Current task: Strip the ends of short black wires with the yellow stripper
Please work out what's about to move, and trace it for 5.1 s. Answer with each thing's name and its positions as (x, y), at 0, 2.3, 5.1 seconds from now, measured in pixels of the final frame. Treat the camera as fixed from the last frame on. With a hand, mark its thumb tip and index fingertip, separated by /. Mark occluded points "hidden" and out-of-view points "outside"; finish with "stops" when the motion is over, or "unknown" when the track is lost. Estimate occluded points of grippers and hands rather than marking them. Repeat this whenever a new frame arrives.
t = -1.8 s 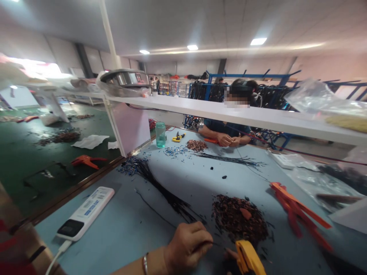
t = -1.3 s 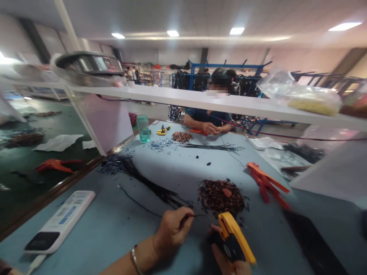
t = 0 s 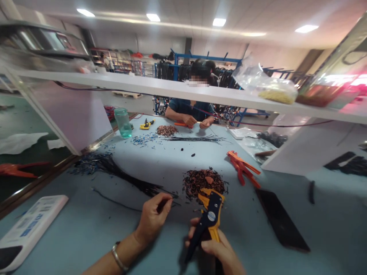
yellow and black wire stripper: (209, 222) (217, 217) hidden
short black wire: (133, 209) hidden (137, 217)
right hand: (203, 242)/(194, 222) (207, 230)/(202, 214) unknown

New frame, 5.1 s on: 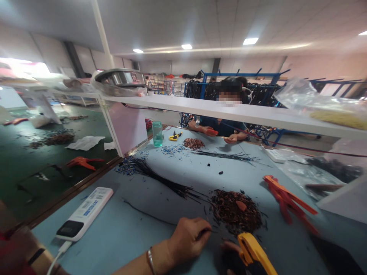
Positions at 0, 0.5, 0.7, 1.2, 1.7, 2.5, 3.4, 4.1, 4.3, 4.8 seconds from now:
yellow and black wire stripper: hidden hidden hidden (241, 256) (236, 258) (218, 264) (223, 255) (222, 250) (221, 249) (222, 246)
short black wire: (165, 222) (165, 223) (167, 226) (165, 219) (166, 218) (168, 226) stops
left hand: (207, 232)/(211, 235) (206, 235)/(211, 236) (207, 232)/(212, 235) (205, 219)/(208, 222) (207, 224)/(210, 228) (216, 240)/(214, 235) (226, 253)/(223, 252) (229, 250)/(230, 249) (230, 252)/(230, 250) (230, 244)/(227, 251)

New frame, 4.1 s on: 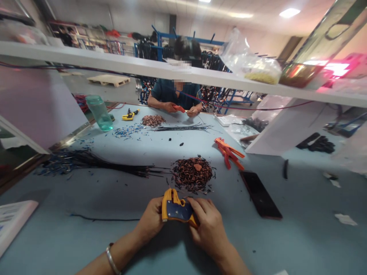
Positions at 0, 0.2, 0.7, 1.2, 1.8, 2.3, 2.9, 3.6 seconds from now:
yellow and black wire stripper: (181, 212) (181, 211) (182, 209) (189, 205) (190, 212) (190, 211) (188, 216) (188, 217)
short black wire: (123, 220) (122, 220) (121, 220) (120, 221) (115, 218) stops
left hand: (184, 212)/(186, 210) (185, 212)/(186, 210) (184, 207)/(184, 212) (175, 200)/(177, 204) (166, 193)/(169, 195) (165, 193)/(169, 194) (167, 196)/(171, 199) (167, 197)/(169, 204)
right hand: (194, 221)/(185, 200) (195, 220)/(186, 202) (196, 218)/(187, 207) (197, 214)/(191, 201) (190, 232)/(178, 223) (189, 230)/(177, 222) (187, 239)/(176, 227) (187, 240)/(175, 227)

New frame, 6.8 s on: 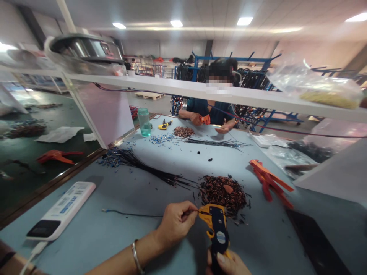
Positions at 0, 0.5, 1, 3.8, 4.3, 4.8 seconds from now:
yellow and black wire stripper: hidden hidden hidden hidden (230, 235) (226, 242)
short black wire: (154, 216) (155, 216) (151, 212) (151, 215) (144, 215) (147, 217)
left hand: (196, 213)/(198, 219) (196, 213)/(197, 221) (189, 204)/(191, 212) (190, 209)/(195, 211) (187, 197)/(188, 201) (195, 205)/(195, 211)

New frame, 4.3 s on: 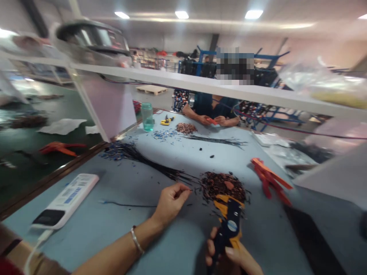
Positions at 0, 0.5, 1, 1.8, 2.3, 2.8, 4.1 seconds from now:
yellow and black wire stripper: (230, 228) (226, 234) (200, 242) (208, 245) stops
short black wire: (148, 206) (151, 208) (148, 206) (156, 207) (159, 208) (158, 208) (160, 185)
left hand: (190, 191)/(191, 195) (197, 199)/(197, 204) (198, 202)/(199, 208) (208, 227)/(208, 232) (209, 230)/(210, 236) (204, 217)/(205, 224) (198, 188)/(198, 187)
right hand: (227, 248)/(212, 235) (220, 242)/(216, 230) (197, 252)/(204, 225) (222, 229)/(217, 230) (224, 227)/(219, 234) (243, 227)/(236, 230) outside

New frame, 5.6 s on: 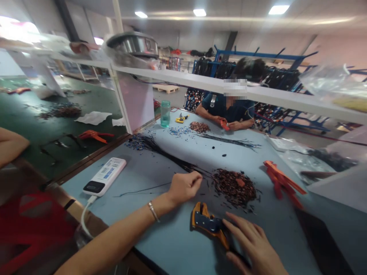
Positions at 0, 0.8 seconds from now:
yellow and black wire stripper: (214, 228) (238, 208)
right hand: (232, 241)/(225, 219) (246, 228)/(230, 206)

